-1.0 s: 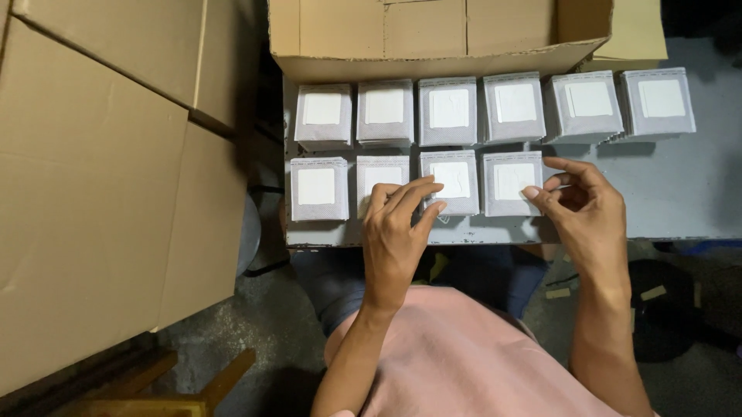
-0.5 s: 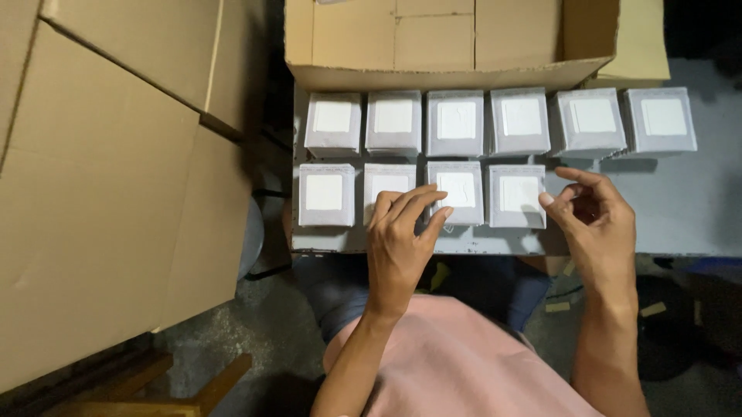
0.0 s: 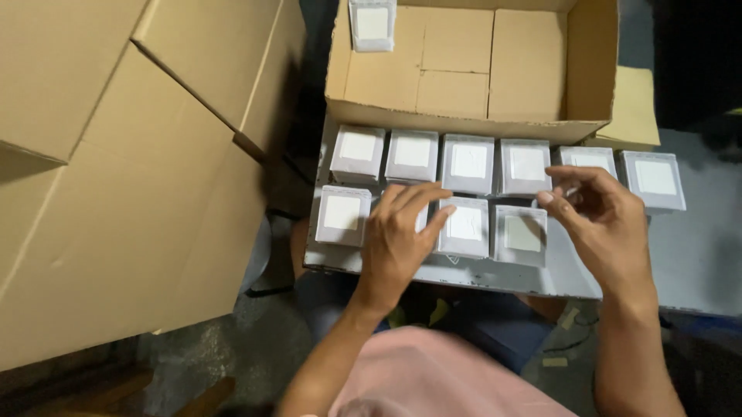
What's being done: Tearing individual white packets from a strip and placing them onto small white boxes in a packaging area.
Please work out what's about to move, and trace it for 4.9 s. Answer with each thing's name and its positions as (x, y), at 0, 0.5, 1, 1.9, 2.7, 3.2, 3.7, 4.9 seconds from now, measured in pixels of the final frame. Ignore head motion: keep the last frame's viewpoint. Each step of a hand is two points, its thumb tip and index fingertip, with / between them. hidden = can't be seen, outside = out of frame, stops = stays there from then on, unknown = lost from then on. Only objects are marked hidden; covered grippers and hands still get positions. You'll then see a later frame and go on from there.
small bunch of white packets: (372, 24) (372, 24) (372, 24) (378, 24) (417, 47) (453, 135) (467, 156) (483, 175)
left hand: (452, 211)/(448, 192) (395, 82)/(395, 76) (369, 51)/(373, 47) (371, 27)/outside (406, 45)/(398, 48) (437, 109)/(432, 115) (449, 121)/(454, 128) (466, 166)/(459, 176)
right hand: (540, 195)/(547, 175) (456, 111)/(452, 89) (413, 74)/(410, 61) (390, 26)/(395, 24) (434, 34)/(436, 15) (461, 116)/(466, 105) (464, 139)/(468, 123) (462, 161)/(468, 152)

